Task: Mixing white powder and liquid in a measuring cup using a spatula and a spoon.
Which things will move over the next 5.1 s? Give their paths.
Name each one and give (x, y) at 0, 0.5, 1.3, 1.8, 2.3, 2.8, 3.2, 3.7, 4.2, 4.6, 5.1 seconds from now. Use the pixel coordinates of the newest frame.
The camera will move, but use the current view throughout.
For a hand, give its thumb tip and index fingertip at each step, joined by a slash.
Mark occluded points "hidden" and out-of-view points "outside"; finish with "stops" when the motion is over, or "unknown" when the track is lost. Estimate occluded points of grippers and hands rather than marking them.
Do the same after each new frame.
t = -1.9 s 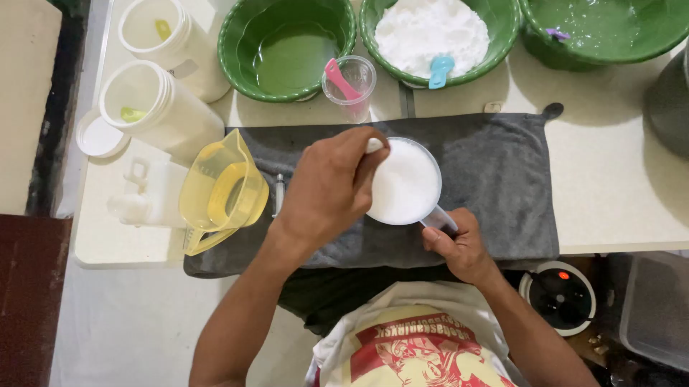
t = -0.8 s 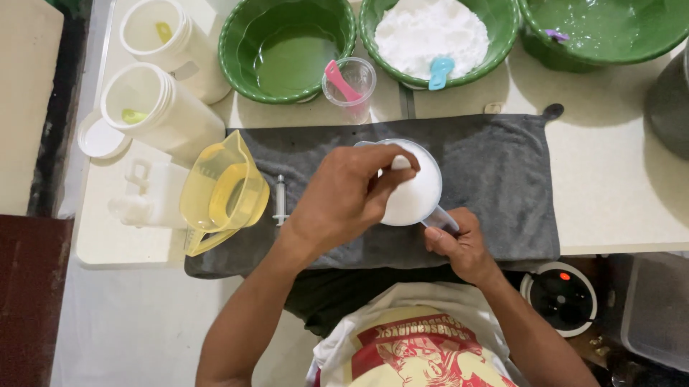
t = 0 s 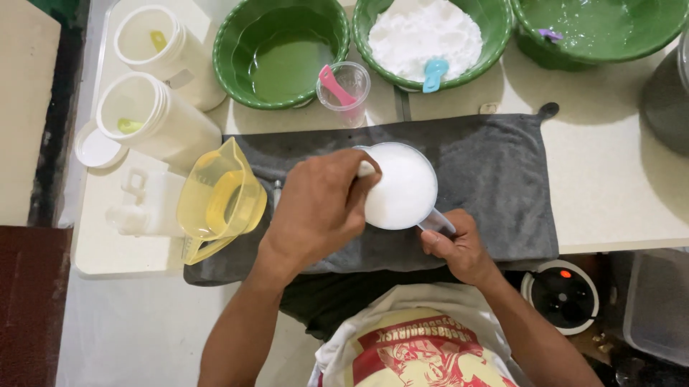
yellow spatula with white handle: (365, 170) (371, 147) (370, 155) (359, 166) (353, 161) (356, 161) (366, 177) (365, 172) (361, 171) (364, 175) (354, 170)
left hand: (369, 178)/(372, 176) (378, 148)/(385, 148) (373, 150)/(375, 148) (367, 171)/(376, 174) (367, 164)/(374, 165) (369, 161)/(378, 163) (376, 181)/(385, 181) (373, 176)/(378, 178) (370, 177)/(377, 174) (375, 179)/(387, 175) (356, 171)/(361, 167)
right hand: (420, 231)/(427, 253) (422, 231)/(430, 254) (437, 229)/(450, 244) (433, 228)/(434, 241) (433, 227)/(437, 243) (431, 227)/(436, 244) (431, 227)/(437, 244) stops

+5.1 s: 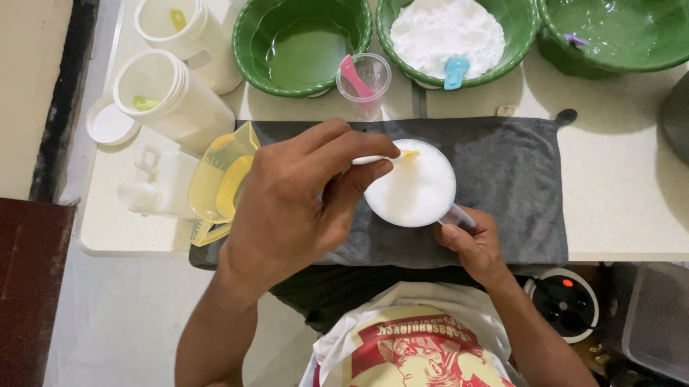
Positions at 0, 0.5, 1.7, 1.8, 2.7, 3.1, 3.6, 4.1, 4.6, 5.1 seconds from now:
yellow spatula with white handle: (383, 159) (395, 166) (393, 154) (398, 165) (401, 160) (398, 156) (412, 175) (423, 160) (406, 151) (415, 172)
left hand: (386, 160)/(391, 157) (399, 177)/(384, 184) (397, 162)/(379, 171) (403, 173)/(379, 187) (405, 164)/(398, 167) (403, 164)/(390, 166) (415, 185)/(392, 193) (423, 165)/(425, 161) (407, 158)/(402, 161) (415, 184)/(409, 181)

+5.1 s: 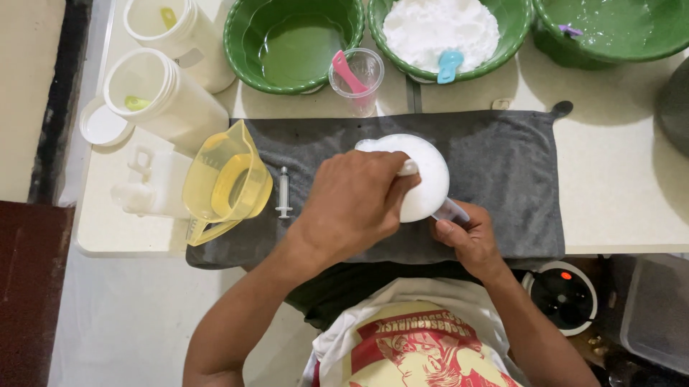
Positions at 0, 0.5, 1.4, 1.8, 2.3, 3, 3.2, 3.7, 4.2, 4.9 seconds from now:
yellow spatula with white handle: (408, 168) (424, 160) (395, 158) (407, 170) (421, 156) (425, 171) (399, 146) (403, 163) (376, 161) (363, 207)
left hand: (408, 179)/(402, 177) (425, 168)/(425, 161) (394, 166)/(389, 168) (404, 179)/(400, 178) (420, 163)/(417, 164) (422, 177)/(419, 179) (399, 152)/(393, 155) (400, 171)/(393, 175) (383, 148)/(376, 154) (333, 234)/(357, 226)

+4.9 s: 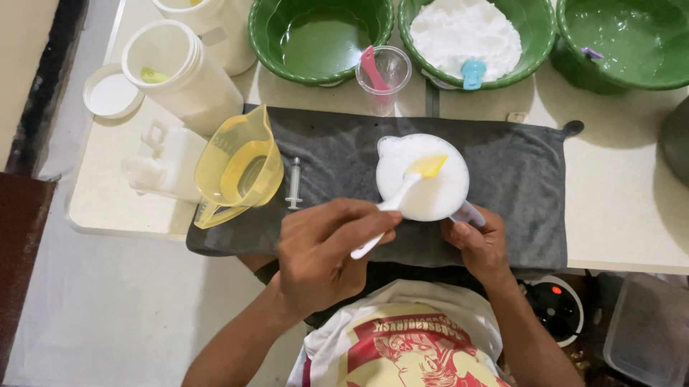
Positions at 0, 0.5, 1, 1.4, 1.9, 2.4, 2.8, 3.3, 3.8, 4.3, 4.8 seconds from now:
clear measuring cup of white foam: (422, 177) (421, 175) (439, 171) (454, 159) (451, 158) (446, 161) (449, 162) (422, 176) (417, 180) stops
yellow spatula with white handle: (399, 199) (406, 217) (401, 225) (399, 247) (381, 179) (356, 186) (312, 188) (384, 180) (383, 190) (396, 186) (393, 207)
left hand: (366, 224)/(393, 217) (385, 272)/(391, 265) (384, 274)/(390, 268) (375, 305)/(383, 292) (325, 189)/(340, 179) (306, 193)/(318, 185) (260, 202)/(269, 192) (356, 187)/(363, 175) (358, 200)/(365, 185) (372, 211)/(384, 200) (381, 242)/(381, 233)
right hand: (457, 224)/(461, 236) (450, 219)/(453, 232) (474, 213)/(490, 232) (492, 200)/(506, 223) (486, 204)/(499, 225) (476, 204)/(490, 228) (480, 205)/(495, 227) (458, 213)/(466, 229) (452, 217)/(463, 235) (451, 218)/(460, 235) (450, 217)/(454, 232)

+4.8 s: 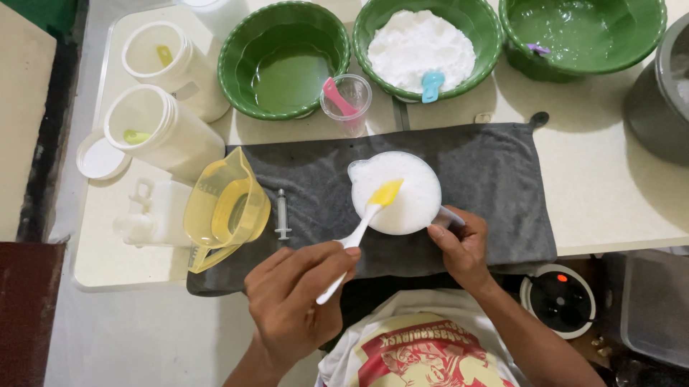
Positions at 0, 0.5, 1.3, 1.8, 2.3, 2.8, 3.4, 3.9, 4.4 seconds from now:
clear measuring cup of white foam: (395, 193) (397, 193) (394, 193) (395, 195) (396, 195) (395, 194) (396, 195) (396, 193) (412, 141)
yellow spatula with white handle: (361, 230) (350, 231) (373, 238) (357, 259) (368, 288) (345, 309) (307, 241) (303, 241) (242, 217)
left hand: (353, 265)/(353, 256) (322, 270)/(321, 258) (357, 277)/(358, 266) (321, 300)/(343, 294) (371, 340)/(373, 331) (337, 368)/(317, 355) (262, 252)/(272, 247) (262, 257)/(266, 249) (140, 271)/(149, 250)
right hand: (432, 225)/(440, 239) (433, 226)/(448, 242) (430, 226)/(443, 240) (431, 227)/(444, 241) (431, 228)/(447, 244) (432, 227)/(447, 243) (432, 229)/(447, 245) (432, 227)/(447, 242) (466, 180)/(483, 196)

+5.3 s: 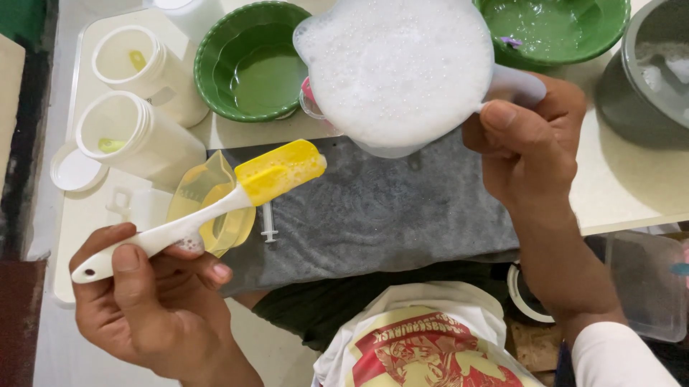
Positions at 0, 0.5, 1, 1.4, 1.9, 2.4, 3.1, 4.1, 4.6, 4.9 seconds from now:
clear measuring cup of white foam: (396, 71) (387, 173) (371, 211) (362, 215) (358, 212) (358, 212) (362, 211) (360, 195) stops
yellow spatula with white handle: (207, 214) (231, 229) (319, 192) (338, 190) (340, 200) (333, 192) (338, 192) (348, 245) (341, 257) (342, 257)
left hand: (126, 249)/(130, 236) (145, 260)/(154, 236) (316, 196)/(318, 185) (342, 193)/(349, 187) (349, 205)/(354, 212) (337, 198)/(331, 209) (347, 197)/(352, 198) (353, 277)/(363, 272) (343, 298)/(355, 283) (348, 297)/(356, 287)
right hand: (490, 111)/(512, 138) (452, 195)/(441, 177) (423, 228)/(427, 232) (404, 232)/(420, 240) (399, 230)/(398, 235) (399, 230)/(411, 241) (400, 230)/(408, 238) (400, 223)/(419, 236) (404, 216)/(409, 239) (414, 206)/(405, 232)

